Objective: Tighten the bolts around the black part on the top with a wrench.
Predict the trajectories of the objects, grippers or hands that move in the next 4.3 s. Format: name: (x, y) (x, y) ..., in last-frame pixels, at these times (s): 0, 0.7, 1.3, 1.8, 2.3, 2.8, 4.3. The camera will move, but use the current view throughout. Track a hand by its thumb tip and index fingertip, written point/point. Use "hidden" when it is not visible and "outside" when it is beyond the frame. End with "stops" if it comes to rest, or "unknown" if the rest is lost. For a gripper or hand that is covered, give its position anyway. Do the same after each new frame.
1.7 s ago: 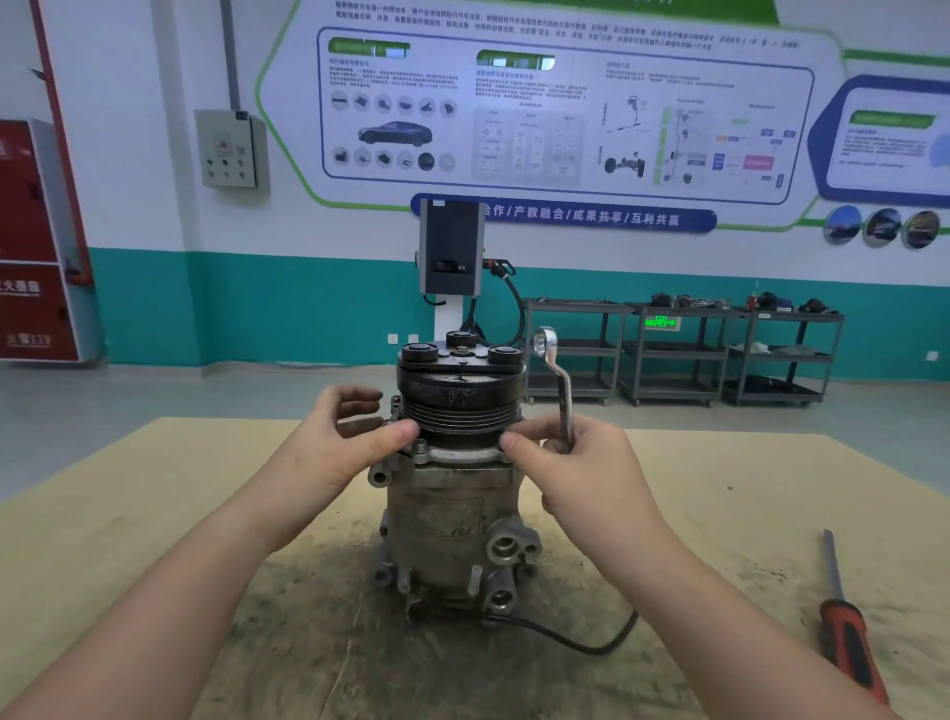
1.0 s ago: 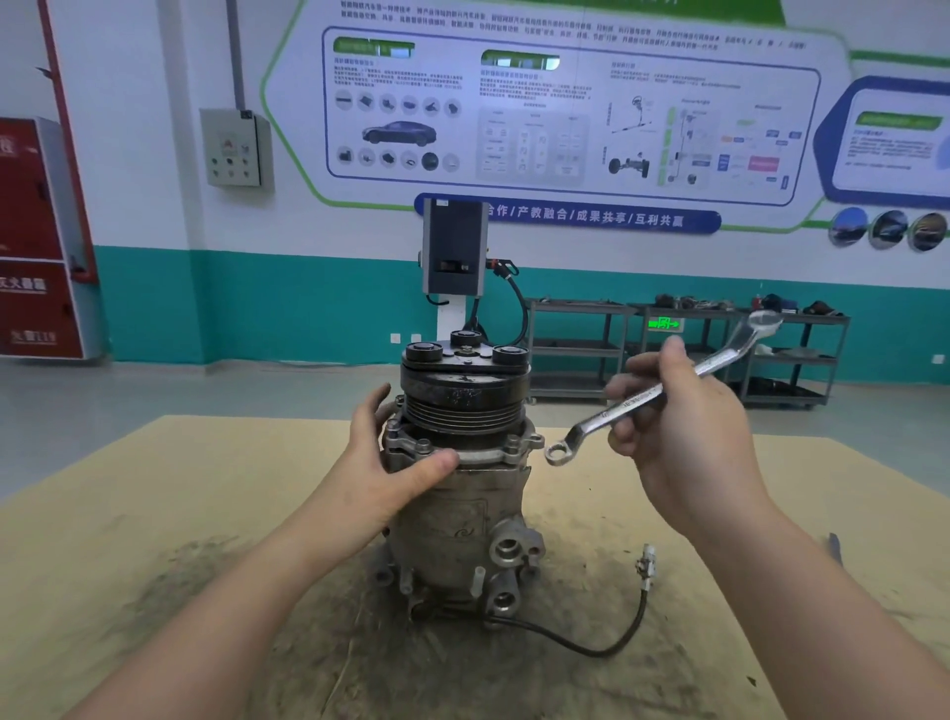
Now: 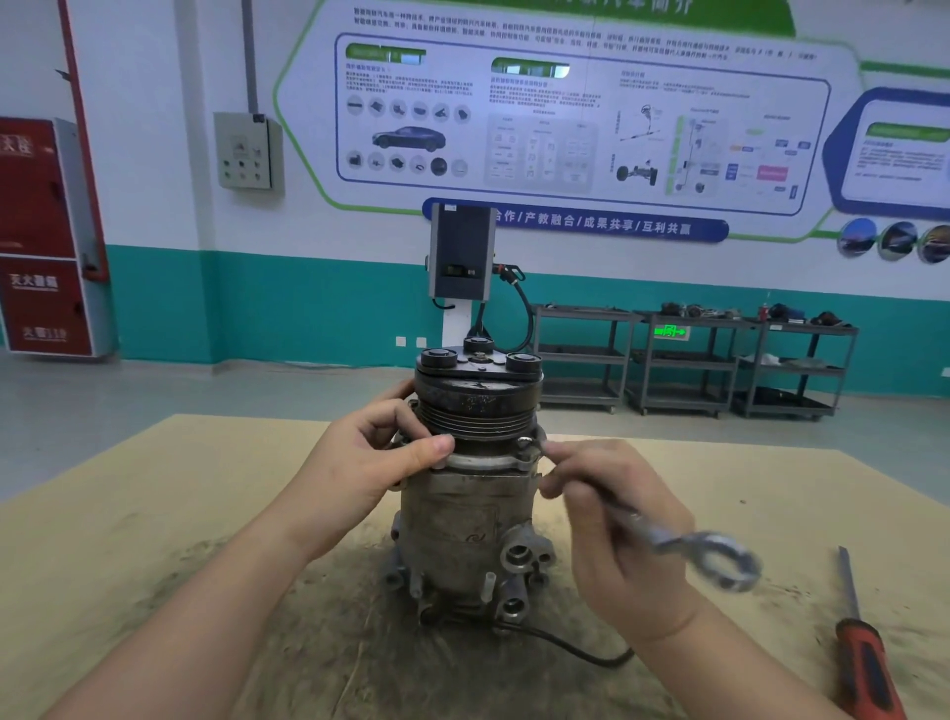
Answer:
silver offset ring wrench: (619, 508) (655, 410) (620, 425) (579, 516) (644, 391) (642, 413) (671, 406)
left hand: (448, 448)/(424, 461) (468, 449)/(427, 384) (483, 471)/(433, 382) (490, 477)/(452, 399) (491, 469)/(454, 400) (488, 470)/(437, 387) (482, 479)/(435, 386)
right hand: (575, 457)/(545, 456) (629, 395)/(637, 377) (609, 412)/(608, 409) (529, 460)/(518, 461) (583, 370)/(601, 347) (617, 399)/(627, 384) (642, 394)/(654, 377)

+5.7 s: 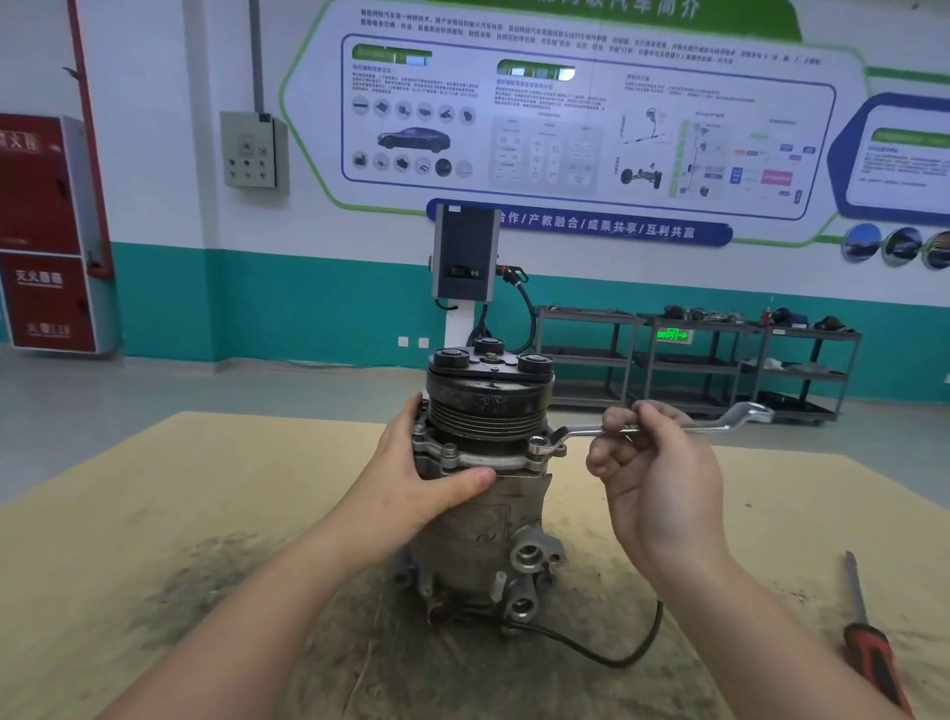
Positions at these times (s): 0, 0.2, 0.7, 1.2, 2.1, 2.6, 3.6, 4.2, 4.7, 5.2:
silver offset ring wrench: (650, 429) (665, 441) (635, 428) (683, 477) (650, 422) (639, 428) (592, 585) (614, 627) (710, 492) (678, 476)
metal compressor with black pulley: (481, 488) (484, 489) (483, 489) (484, 490) (483, 490) (480, 487) (489, 503) (491, 532) stops
left hand: (499, 477)/(443, 385) (498, 479)/(444, 384) (498, 479)/(443, 388) (499, 479)/(442, 388) (497, 478)/(441, 387) (486, 476)/(447, 394) (495, 460)/(441, 411) (483, 488)/(452, 422) (507, 556)/(444, 432) (503, 553)/(437, 431)
right hand: (637, 408)/(641, 408) (652, 414)/(651, 421) (625, 409)/(620, 413) (643, 426)/(631, 432) (633, 400)/(631, 401) (634, 404)/(634, 407) (572, 549)/(579, 561) (589, 594)/(559, 597) (690, 465)/(693, 455) (706, 448)/(669, 430)

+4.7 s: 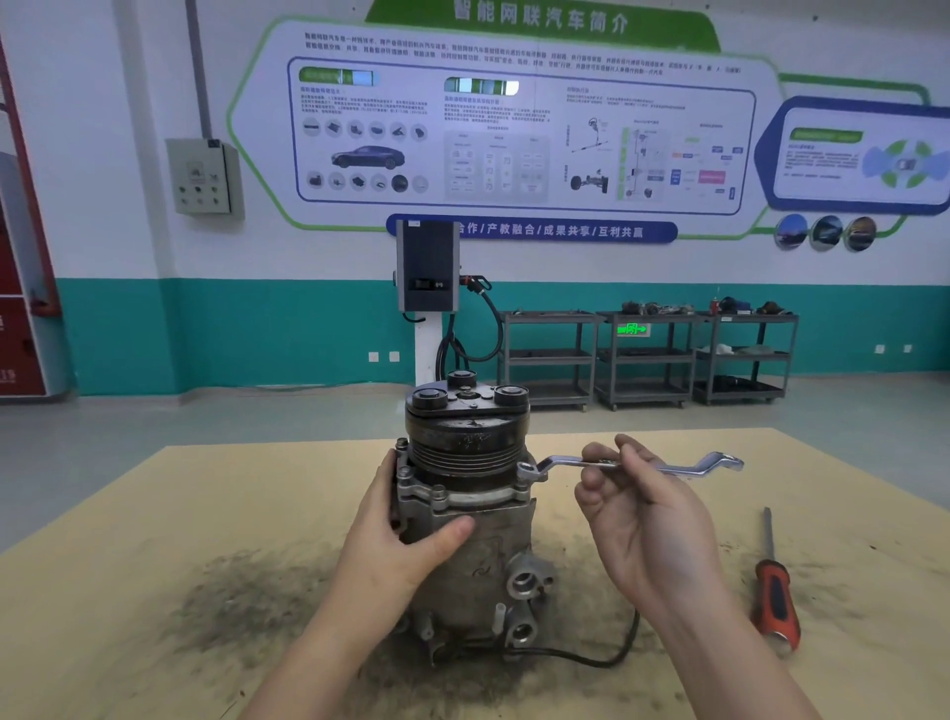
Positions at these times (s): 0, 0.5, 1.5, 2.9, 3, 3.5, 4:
silver offset ring wrench: (631, 466) (610, 457) (589, 508) (658, 475) (654, 473) (655, 486) (661, 493)
right hand: (616, 447)/(616, 439) (629, 433)/(600, 422) (530, 473)/(514, 465) (629, 462)/(634, 443) (620, 462)/(626, 445) (638, 450)/(619, 451) (618, 451)/(593, 457)

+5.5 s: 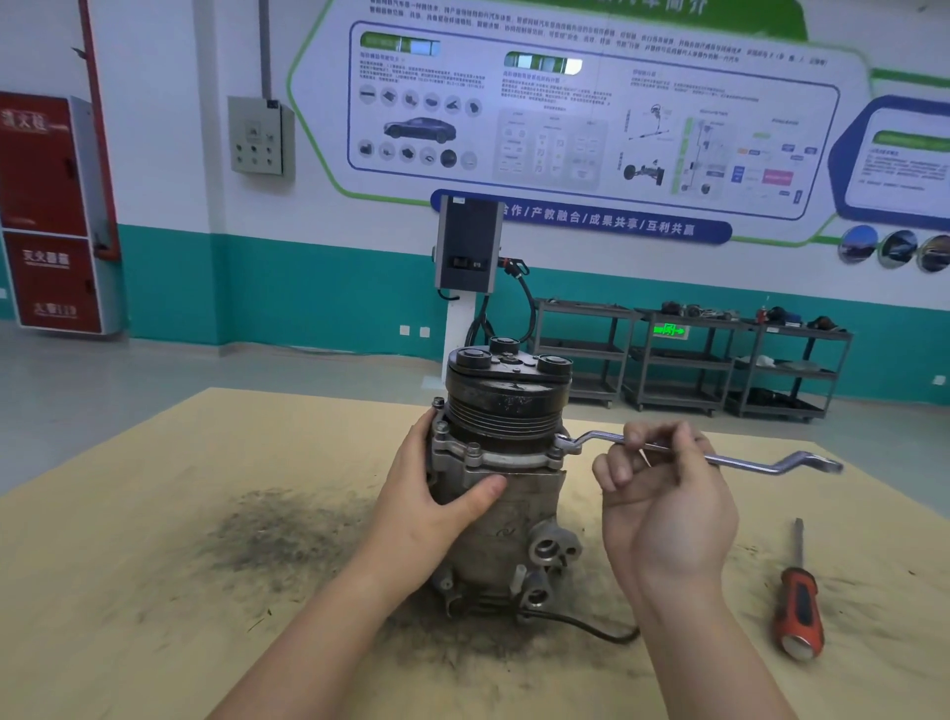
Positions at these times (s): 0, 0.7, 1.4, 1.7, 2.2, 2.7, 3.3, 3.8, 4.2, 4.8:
silver offset ring wrench: (695, 456) (656, 513) (684, 447) (674, 441) (653, 493) (674, 443) (693, 464) (672, 501) (696, 456) (533, 504)
right hand: (672, 426)/(663, 436) (598, 455)/(584, 443) (648, 429)/(652, 411) (640, 427)/(642, 409) (595, 438)/(590, 427) (643, 426)/(648, 409) (647, 431)/(650, 424) (619, 444)/(604, 440) (645, 413)/(641, 410) (514, 453)/(498, 447)

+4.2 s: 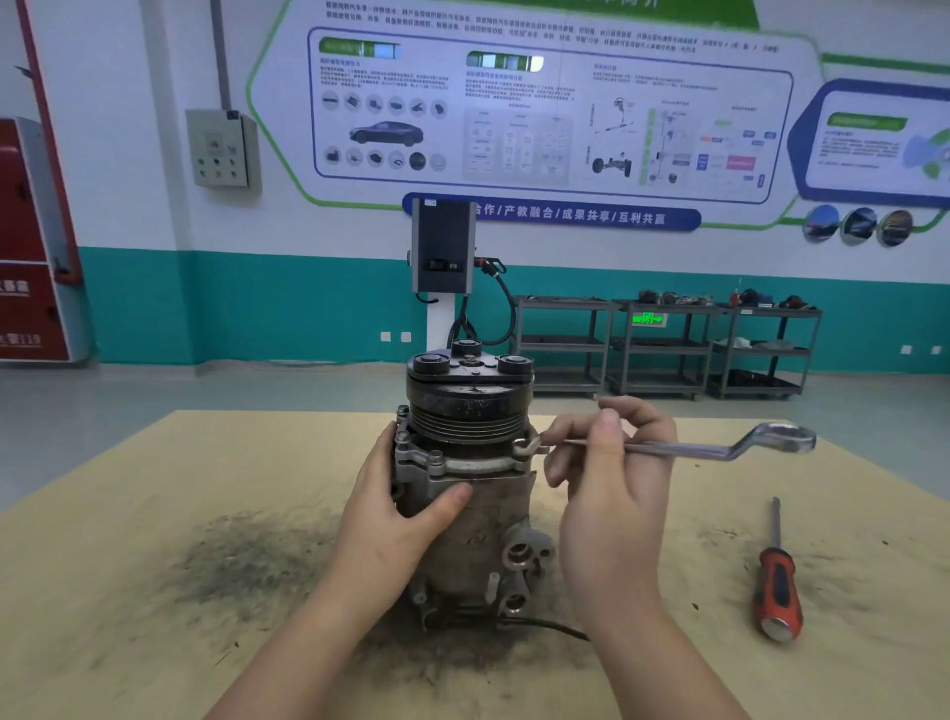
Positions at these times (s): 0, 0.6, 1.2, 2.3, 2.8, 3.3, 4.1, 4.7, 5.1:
silver offset ring wrench: (658, 448) (494, 512) (651, 439) (655, 450) (634, 436) (576, 496) (659, 465) (650, 441) (658, 469)
right hand: (606, 408)/(600, 406) (472, 460)/(454, 455) (607, 428)/(620, 408) (639, 422)/(632, 419) (625, 413)/(622, 411) (522, 451)/(501, 450) (636, 420)/(613, 426) (639, 413)/(620, 422) (637, 430)/(611, 440)

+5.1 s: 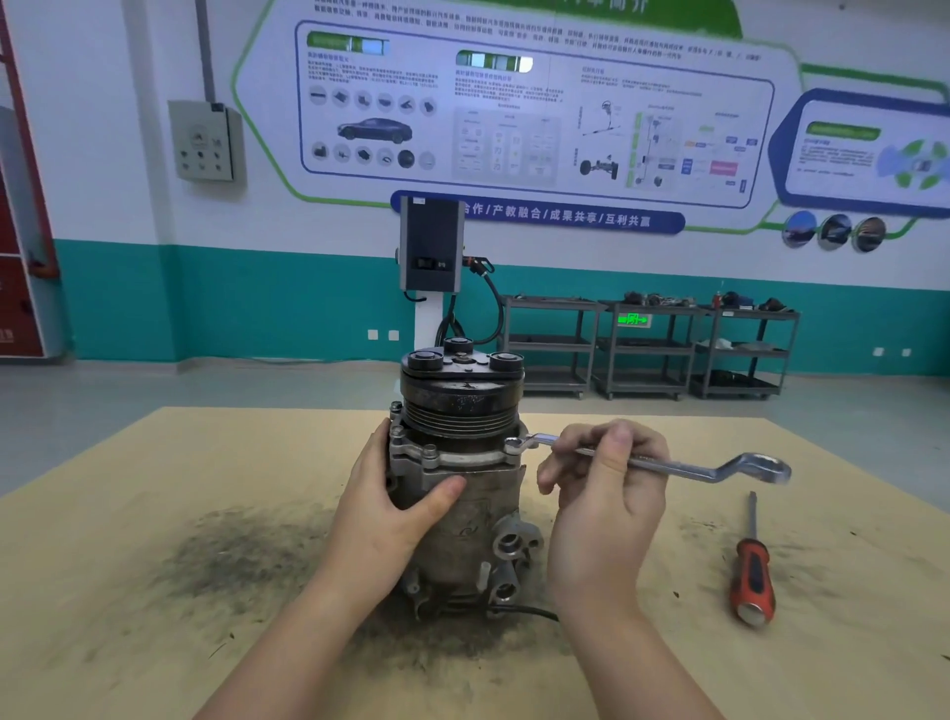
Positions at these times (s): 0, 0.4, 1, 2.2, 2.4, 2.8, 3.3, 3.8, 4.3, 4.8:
silver offset ring wrench: (641, 462) (542, 492) (642, 450) (635, 453) (556, 517) (642, 447) (522, 501) (640, 439) (577, 501) (640, 438)
right hand: (622, 425)/(597, 434) (505, 450)/(484, 455) (621, 413)/(603, 431) (637, 421)/(619, 429) (530, 458)/(506, 467) (642, 407)/(603, 429) (491, 462)/(473, 472) (631, 407)/(605, 419) (546, 445)/(523, 461) (632, 407)/(612, 420)

